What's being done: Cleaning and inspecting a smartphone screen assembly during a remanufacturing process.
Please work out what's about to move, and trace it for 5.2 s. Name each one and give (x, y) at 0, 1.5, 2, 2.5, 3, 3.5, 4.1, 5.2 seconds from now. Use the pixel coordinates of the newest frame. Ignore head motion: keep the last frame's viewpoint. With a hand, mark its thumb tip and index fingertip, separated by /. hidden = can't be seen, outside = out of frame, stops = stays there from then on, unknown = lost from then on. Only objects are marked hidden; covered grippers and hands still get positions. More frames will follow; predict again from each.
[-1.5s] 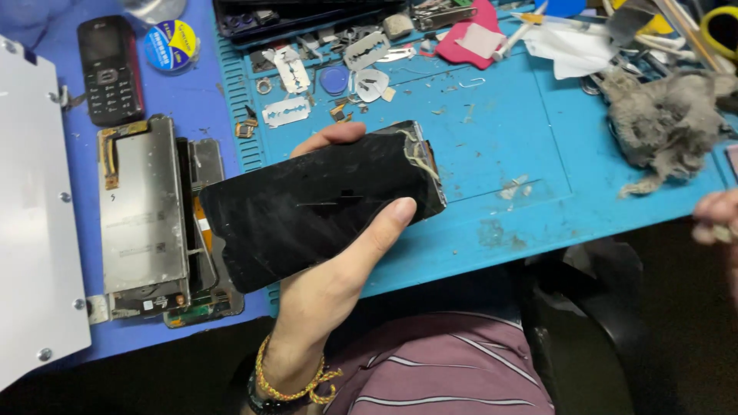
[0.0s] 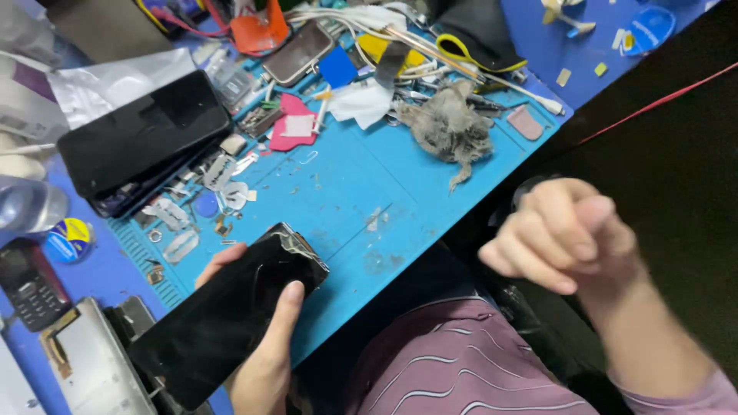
black smartphone screen assembly with a cracked end: (228, 317) (234, 302) (234, 302) (232, 303) (239, 302) (233, 304) stops
left hand: (297, 284)/(238, 252) (296, 272)/(252, 243) (296, 273)/(251, 243) (294, 274)/(250, 244) (297, 274)/(254, 244) (292, 274)/(249, 245) stops
right hand: (595, 210)/(584, 252) (338, 162)/(351, 201) (342, 170)/(355, 209) (341, 181)/(367, 223) (342, 180)/(367, 228) (316, 177)/(327, 214) (309, 206)/(326, 204) (309, 177)/(328, 215)

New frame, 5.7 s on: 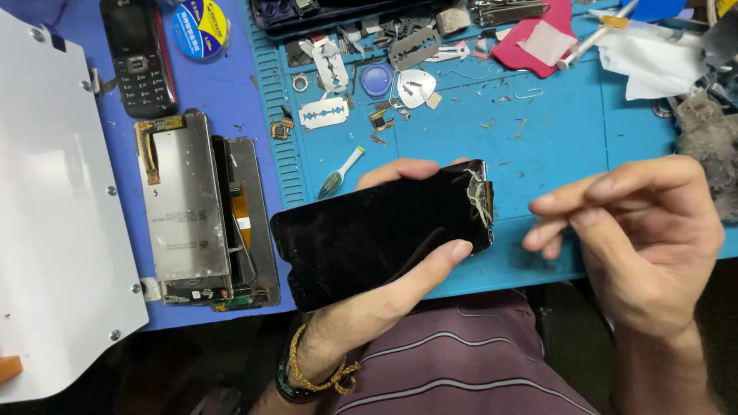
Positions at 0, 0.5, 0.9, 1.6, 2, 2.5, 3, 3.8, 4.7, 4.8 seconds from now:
black smartphone screen assembly with a cracked end: (383, 234) (380, 233) (375, 228) (490, 232) (502, 233) (506, 236) (498, 236) (502, 234) stops
left hand: (465, 244)/(433, 172) (458, 242)/(427, 168) (468, 269)/(418, 164) (497, 171)/(476, 99) (530, 160)/(507, 134) (503, 145)/(505, 137) (512, 159)/(512, 147) (493, 153)/(493, 150) (493, 162)/(488, 165) (486, 157)/(483, 168)
right hand: (578, 206)/(605, 193) (571, 173)/(571, 190) (511, 241)/(509, 193) (538, 192)/(541, 184) (526, 202)/(551, 176) (524, 197)/(544, 172) (527, 196)/(537, 172) (539, 190)/(541, 171) (543, 183)/(539, 169) (537, 183)/(535, 170)

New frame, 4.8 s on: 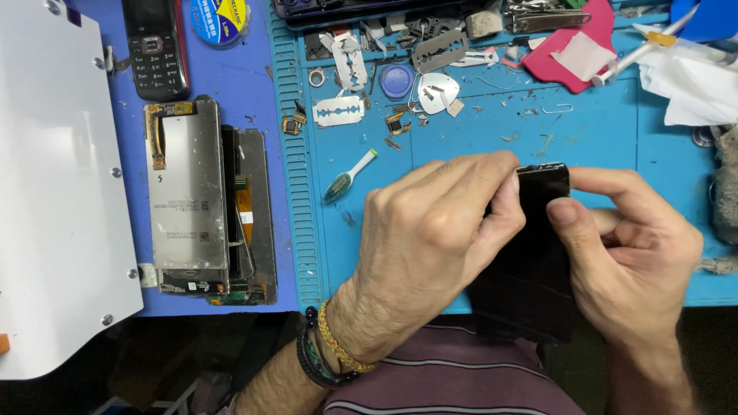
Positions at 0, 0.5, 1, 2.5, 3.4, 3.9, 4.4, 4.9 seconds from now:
black smartphone screen assembly with a cracked end: (519, 251) (525, 249) (520, 251) (526, 228) (534, 226) (527, 228) (527, 218) (532, 231)
left hand: (508, 170)/(504, 182) (542, 209)/(502, 98) (493, 174)/(501, 173) (504, 155)/(499, 174) (503, 169)/(536, 127) (517, 168)/(532, 152) (534, 187)/(529, 109) (505, 174)/(506, 172)
right hand: (558, 198)/(557, 183) (574, 188)/(570, 177) (564, 194)/(562, 175) (564, 176)/(557, 155) (579, 166)/(566, 144) (574, 171)/(560, 151) (583, 167)/(574, 150) (576, 172)/(561, 157)

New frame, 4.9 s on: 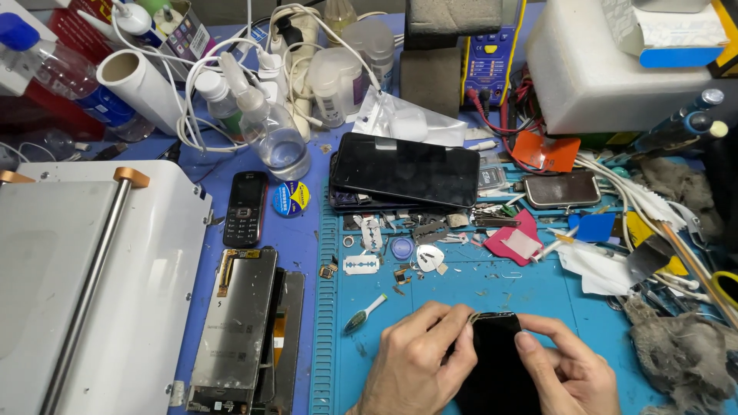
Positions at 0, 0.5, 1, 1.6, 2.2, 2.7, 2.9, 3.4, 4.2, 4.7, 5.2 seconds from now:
black smartphone screen assembly with a cracked end: (496, 376) (500, 374) (502, 392) (491, 384) (503, 386) (493, 383) (495, 383) (495, 383) (493, 383) (505, 392) (491, 385)
left hand: (467, 325)/(468, 324) (474, 328)/(479, 297) (462, 322)/(465, 283) (457, 326)/(459, 320) (455, 328)/(461, 298) (458, 329)/(460, 318) (453, 322)/(461, 304) (454, 328)/(458, 314) (451, 327)/(455, 316) (430, 316)/(451, 299) (453, 328)/(457, 320)
right hand: (520, 335)/(510, 324) (527, 332)/(518, 321) (531, 334)/(520, 325) (524, 333)/(517, 329) (531, 328)/(525, 323) (525, 335)/(519, 328) (529, 330)/(523, 326) (531, 331)/(525, 328) (528, 332)/(522, 329) (532, 333)/(524, 328) (524, 334)/(517, 330)

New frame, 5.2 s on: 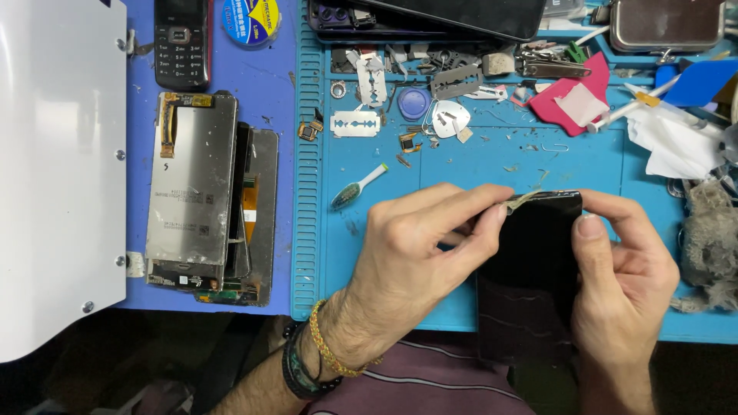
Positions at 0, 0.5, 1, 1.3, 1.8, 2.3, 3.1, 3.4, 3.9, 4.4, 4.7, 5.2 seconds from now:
black smartphone screen assembly with a cracked end: (527, 278) (532, 277) (528, 280) (528, 273) (527, 277) (531, 273) (544, 258) (546, 257) (546, 264) (540, 261) (543, 264) (545, 266)
left hand: (499, 210)/(510, 201) (500, 213)/(520, 188) (494, 200)/(502, 195) (496, 204)/(513, 174) (495, 204)/(497, 198) (499, 199)/(513, 159) (518, 183)/(535, 171) (523, 196)/(536, 187) (528, 192)/(522, 200) (537, 213)/(553, 193) (539, 206)/(549, 203) (543, 210)/(551, 195)
right hand: (585, 217)/(572, 207) (594, 213)/(579, 203) (588, 215)/(574, 201) (592, 211)/(582, 197) (587, 213)/(570, 198) (597, 211)/(584, 192) (597, 198)/(574, 173) (600, 198)/(574, 174) (606, 198)/(572, 177) (600, 201)/(573, 176) (600, 201)/(570, 176) (602, 204)/(579, 178)

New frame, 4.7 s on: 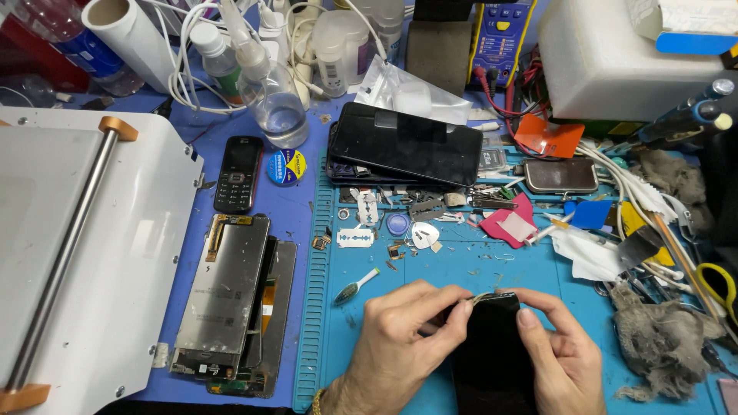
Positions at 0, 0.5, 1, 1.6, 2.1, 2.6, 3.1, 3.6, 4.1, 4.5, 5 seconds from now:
left hand: (466, 304)/(472, 302) (470, 307)/(471, 296) (458, 303)/(468, 281) (455, 304)/(456, 298) (472, 315)/(452, 264) (452, 303)/(455, 305) (461, 312)/(462, 287) (451, 308)/(468, 289) (459, 303)/(461, 282) (458, 306)/(461, 302) (442, 301)/(448, 270)
right hand: (523, 311)/(502, 295) (524, 313)/(507, 296) (520, 309)/(506, 299) (515, 310)/(504, 301) (516, 311)/(506, 302) (511, 315)/(500, 306) (516, 315)/(506, 305) (510, 316)/(501, 306) (515, 313)/(506, 307) (515, 316)/(506, 307) (520, 313)/(513, 306)

